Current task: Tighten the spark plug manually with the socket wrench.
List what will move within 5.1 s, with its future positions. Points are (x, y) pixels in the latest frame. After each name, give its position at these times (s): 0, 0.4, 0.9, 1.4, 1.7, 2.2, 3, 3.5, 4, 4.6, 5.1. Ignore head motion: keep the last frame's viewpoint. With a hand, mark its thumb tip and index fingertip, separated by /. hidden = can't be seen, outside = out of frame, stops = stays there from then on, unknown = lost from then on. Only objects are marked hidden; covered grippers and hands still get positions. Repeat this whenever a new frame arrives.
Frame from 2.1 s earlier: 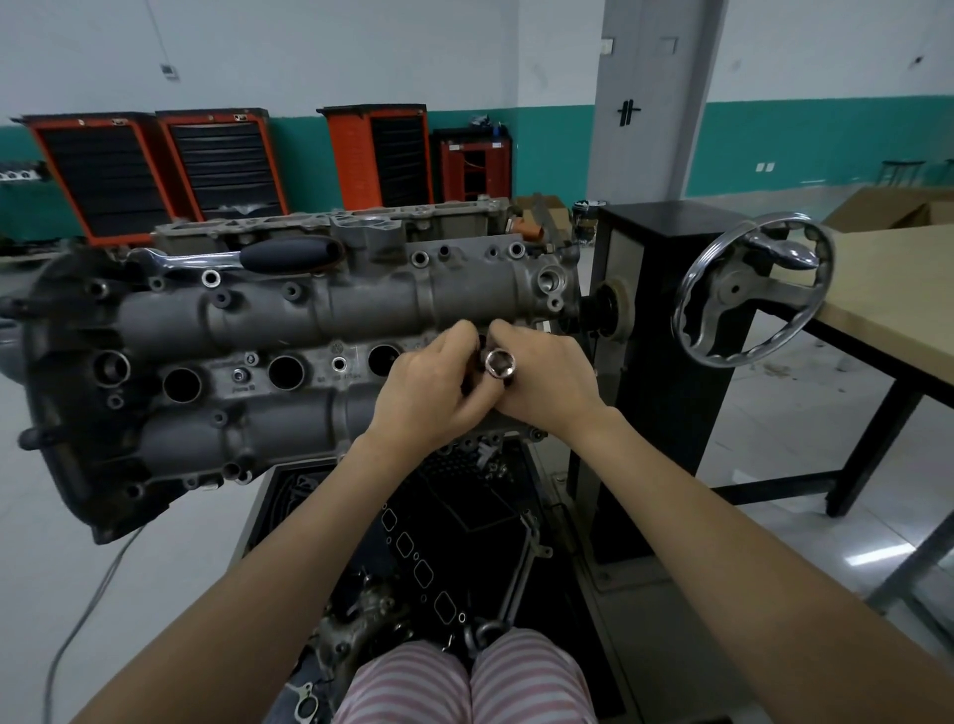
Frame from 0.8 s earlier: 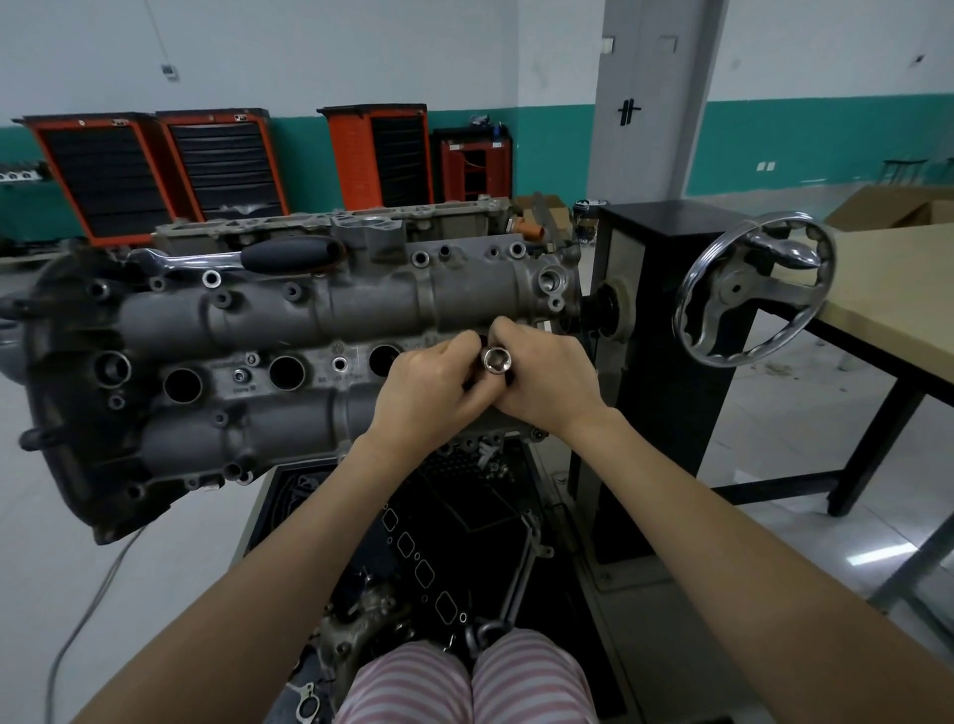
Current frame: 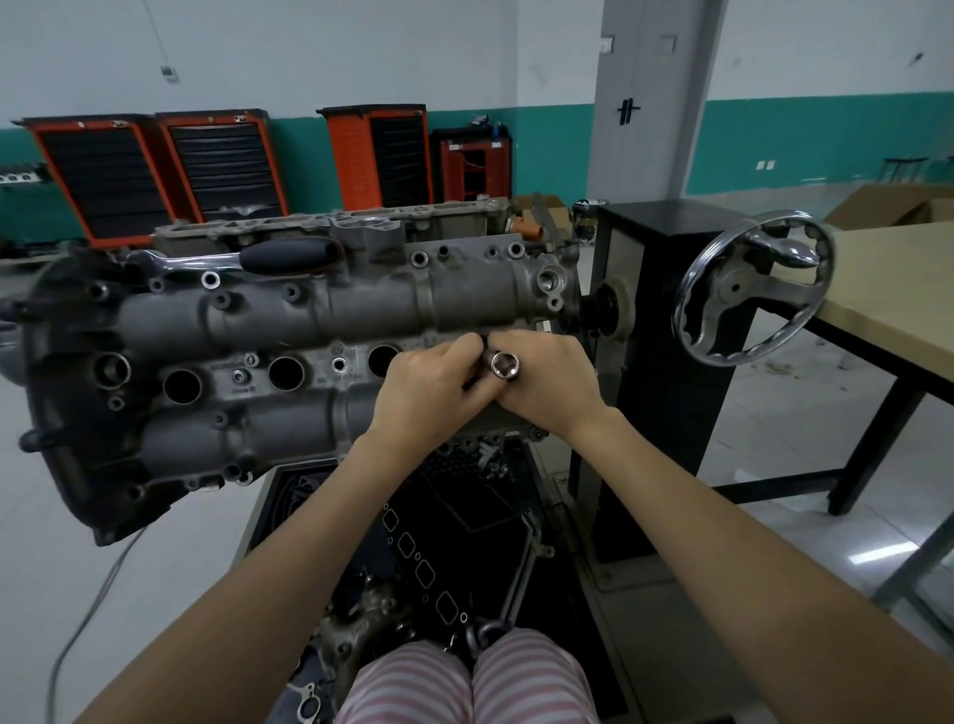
chrome extension bar: (498, 361) (498, 363) (498, 365) (502, 366) (499, 360) (491, 368) (503, 377) (495, 370) (492, 361) (500, 369) (477, 363)
left hand: (498, 354)/(461, 372) (501, 356)/(461, 371) (498, 356)/(461, 374) (497, 354)/(459, 373) (493, 359)/(464, 363) (497, 362)/(468, 354) (500, 361)/(460, 372) (499, 355)/(471, 357) (495, 354)/(464, 360) (500, 357)/(464, 365) (489, 335)/(455, 368)
right hand: (486, 361)/(502, 369) (489, 361)/(501, 374) (489, 359)/(500, 371) (487, 356)/(497, 369) (485, 365)/(502, 357) (482, 363)/(499, 356) (490, 362)/(497, 366) (486, 365)/(499, 358) (484, 363)/(501, 356) (484, 364)/(499, 356) (477, 351)/(489, 340)

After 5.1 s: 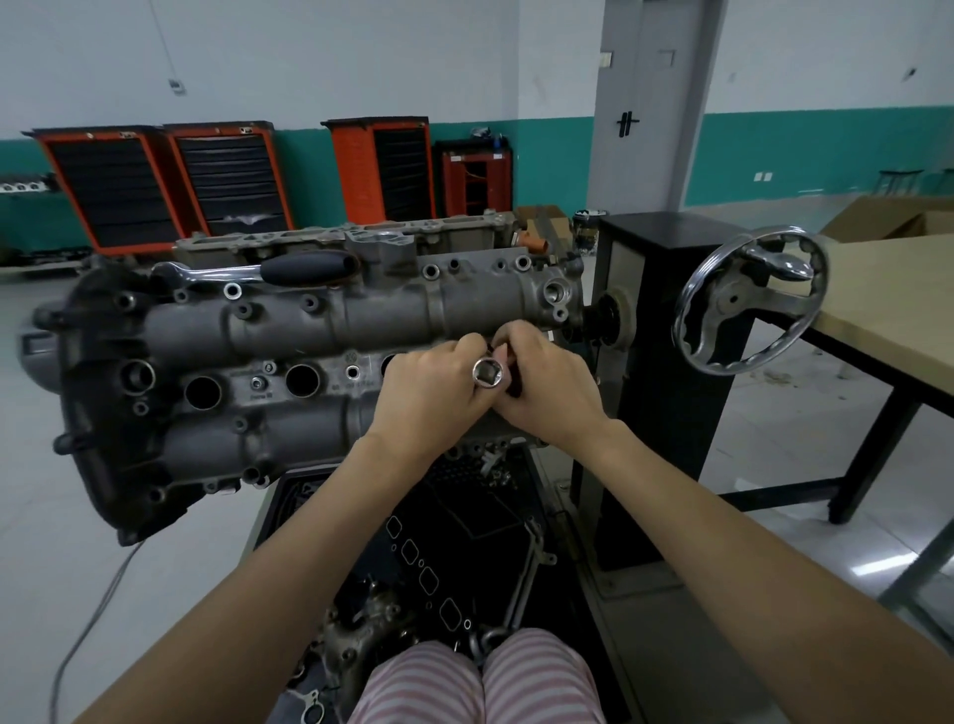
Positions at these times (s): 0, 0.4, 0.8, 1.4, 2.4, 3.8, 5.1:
chrome extension bar: (486, 372) (368, 310) (311, 314) (253, 339) (268, 373) (251, 342) outside
chrome spark plug socket: hidden (450, 339) (427, 333) (397, 327) (309, 295) (241, 296) hidden
black-handled ratchet wrench: (261, 272) (261, 272) (261, 272) (261, 272) (261, 272) (243, 260) outside
left hand: (498, 345)/(466, 376) (420, 293)/(413, 367) (359, 284)/(349, 356) (383, 331)/(382, 316) (231, 289)/(257, 292) (207, 257)/(267, 267) outside
right hand: (485, 360)/(497, 349) (453, 356)/(445, 326) (420, 343)/(446, 333) (374, 331)/(399, 335) (280, 259)/(277, 257) (251, 269)/(263, 265) outside

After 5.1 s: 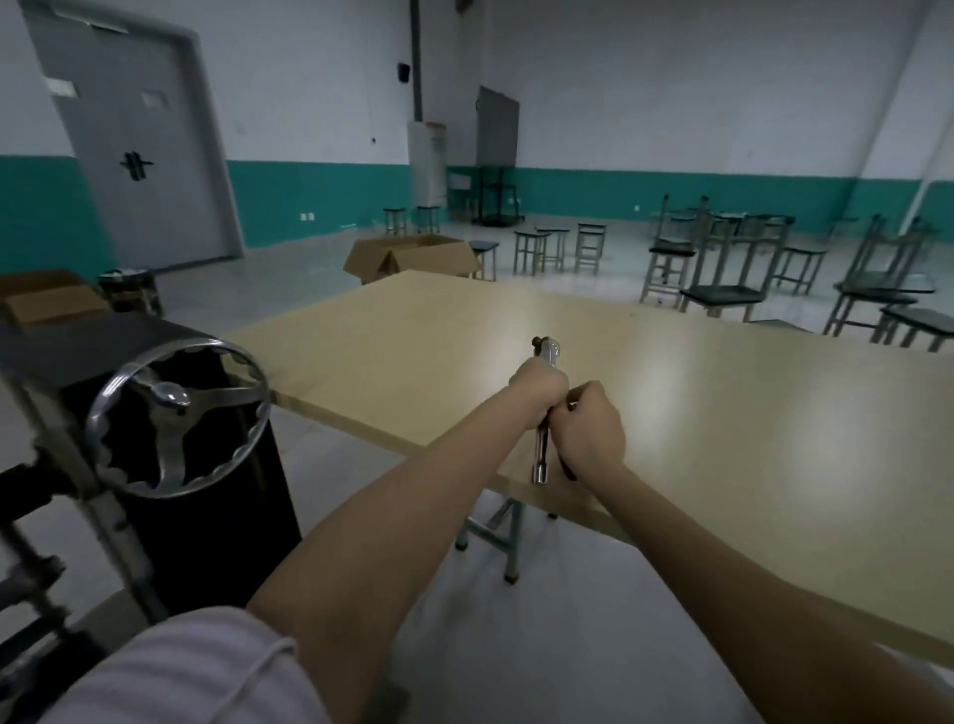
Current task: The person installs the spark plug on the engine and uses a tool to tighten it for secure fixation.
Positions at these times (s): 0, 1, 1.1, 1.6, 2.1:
chrome extension bar: (541, 436) hidden hidden (523, 464) (550, 399)
black-handled ratchet wrench: (556, 403) (582, 419) (579, 420) stops
left hand: (554, 384)/(559, 385) (556, 389)/(554, 383) (560, 383)/(544, 368) (531, 417)/(530, 419) (536, 401)/(542, 413)
right hand: (559, 399)/(570, 405) (575, 403)/(582, 430) (575, 408)/(576, 426) (599, 426)/(587, 419) (566, 416)/(580, 434)

